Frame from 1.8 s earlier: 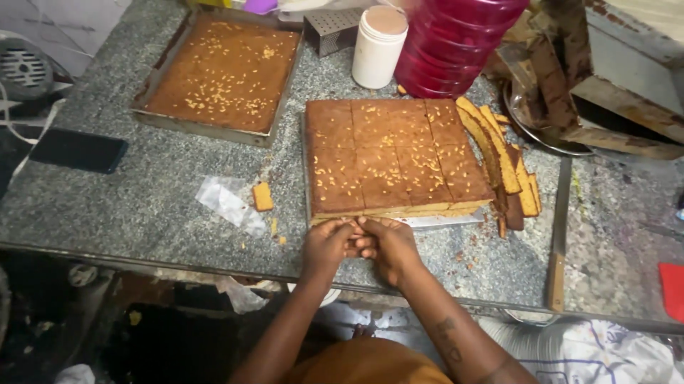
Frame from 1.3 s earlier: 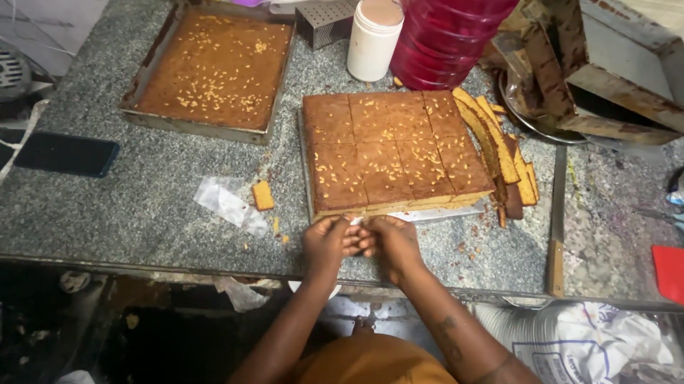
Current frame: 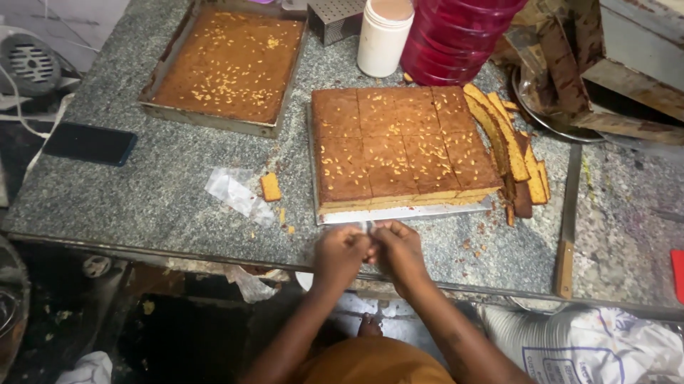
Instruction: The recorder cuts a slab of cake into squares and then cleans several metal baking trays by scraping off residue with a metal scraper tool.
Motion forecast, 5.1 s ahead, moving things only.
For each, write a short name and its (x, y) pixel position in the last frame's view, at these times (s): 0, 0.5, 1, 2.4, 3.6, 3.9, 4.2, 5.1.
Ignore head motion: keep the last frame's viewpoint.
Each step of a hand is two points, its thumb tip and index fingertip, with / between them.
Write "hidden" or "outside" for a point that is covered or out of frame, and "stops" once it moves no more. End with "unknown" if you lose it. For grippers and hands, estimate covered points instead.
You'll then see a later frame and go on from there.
left hand: (366, 236)/(369, 241) (345, 209)/(337, 190) (321, 175)/(292, 157) (304, 181)/(291, 164) (306, 232)/(307, 227) (308, 228)/(309, 226) (313, 180)/(312, 180) (325, 108)/(326, 111)
right hand: (377, 230)/(375, 231) (512, 242)/(516, 223) (497, 163)/(471, 151) (508, 232)/(515, 226) (512, 193)/(509, 182) (511, 173)/(496, 172) (513, 173)/(495, 174) (391, 98)/(385, 89)

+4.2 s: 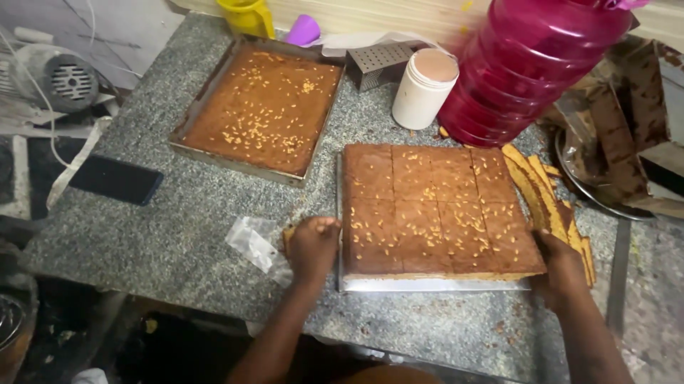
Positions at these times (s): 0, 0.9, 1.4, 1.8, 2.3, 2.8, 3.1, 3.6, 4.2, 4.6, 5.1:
left hand: (335, 223)/(333, 223) (352, 152)/(353, 153) (362, 151)/(364, 154) (363, 148)/(362, 154) (358, 148)/(355, 154) (365, 145)/(352, 159) (444, 137)/(429, 155) (461, 140)/(439, 148) (460, 198)/(450, 173) (477, 196)/(459, 157) (603, 127)/(582, 107)
right hand: (545, 233)/(524, 230) (420, 148)/(415, 138) (369, 164)/(364, 163) (412, 170)/(404, 168) (445, 158)/(437, 158) (516, 148)/(504, 142) (497, 168)/(478, 153) (510, 181)/(493, 166) (537, 277)/(528, 267) (568, 253)/(558, 243) (647, 137)/(639, 95)

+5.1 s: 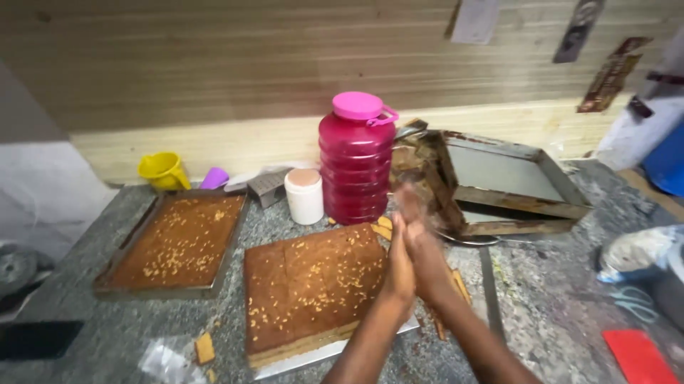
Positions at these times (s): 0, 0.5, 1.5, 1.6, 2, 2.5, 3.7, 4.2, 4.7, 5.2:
left hand: (395, 222)/(394, 207) (392, 265)/(397, 253) outside outside outside/(134, 339) (147, 272)/(175, 235) outside outside outside outside
right hand: (415, 225)/(411, 196) (477, 256)/(456, 210) outside outside (135, 366)/(99, 335) outside outside outside outside outside

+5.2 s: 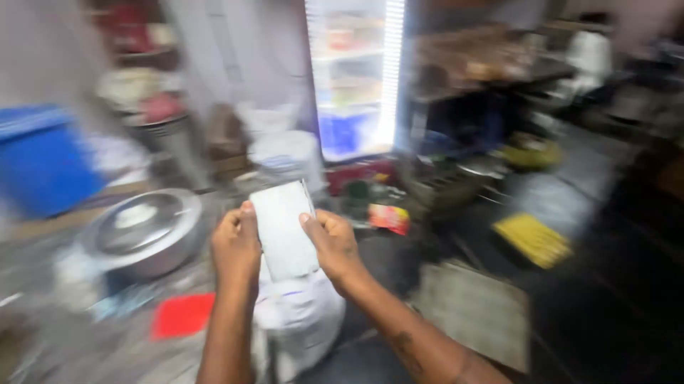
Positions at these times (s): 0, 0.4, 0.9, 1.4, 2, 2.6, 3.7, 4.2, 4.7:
flat rectangular metal scraper: (285, 230) (538, 222) outside outside outside outside outside outside outside
left hand: (246, 202)/(259, 217) (523, 192)/(523, 201) outside unknown
right hand: (303, 216)/(308, 235) (564, 206)/(548, 204) outside outside outside outside outside outside outside

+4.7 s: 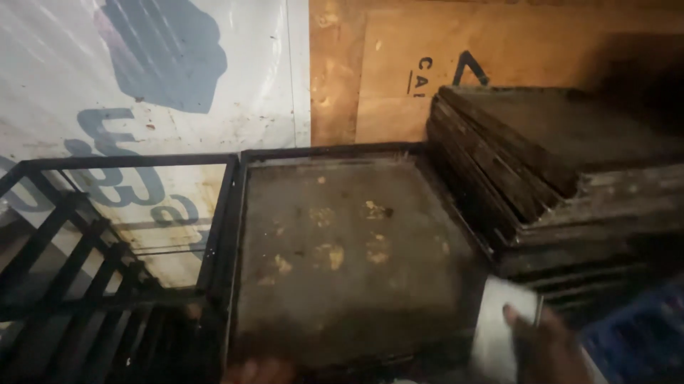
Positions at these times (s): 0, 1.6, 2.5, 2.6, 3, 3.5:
flat rectangular metal scraper: (506, 327) (410, 260) (386, 273) (387, 273) (421, 280) (444, 280)
square metal baking tray with crumbs: (347, 256) (406, 227) (382, 227) (383, 225) (380, 234) (398, 231)
left hand: (286, 363)/(288, 348) (409, 313)/(382, 288) outside outside (393, 319)/(407, 326) (398, 296)/(400, 301)
right hand: (509, 305)/(515, 308) (422, 286)/(406, 266) (386, 288)/(375, 271) (384, 285)/(375, 271) (435, 299)/(419, 272) (464, 310)/(467, 307)

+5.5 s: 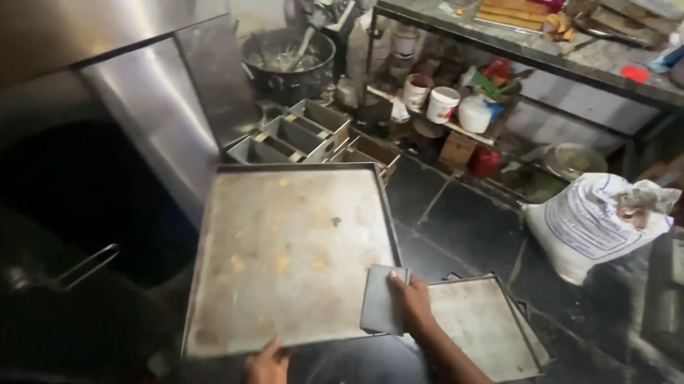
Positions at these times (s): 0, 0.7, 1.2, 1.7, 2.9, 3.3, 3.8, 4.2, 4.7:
flat rectangular metal scraper: (385, 300) (354, 239) (381, 179) (348, 144) (317, 195) (340, 144) (309, 136) (271, 163) (269, 166)
square metal baking tray with crumbs: (294, 254) (326, 180) (314, 191) (322, 192) (328, 192) (317, 195) (318, 203) (323, 188) (321, 189)
square dark-rimmed metal baking tray: (297, 251) (326, 178) (318, 178) stops
left hand: (279, 354)/(273, 346) (299, 229)/(298, 230) (283, 230)/(272, 242) (286, 232)/(274, 237) (278, 229)/(271, 234) (278, 232)/(268, 236) (272, 238)/(265, 242) (270, 234)/(262, 240) (267, 227)/(271, 238)
right hand: (390, 275)/(388, 285) (369, 222)/(368, 227) (378, 165)/(386, 168) (343, 138)/(346, 126) (316, 198)/(320, 184) (336, 137)/(342, 129) (301, 134)/(303, 120) (267, 166)/(266, 154) (275, 164)/(274, 159)

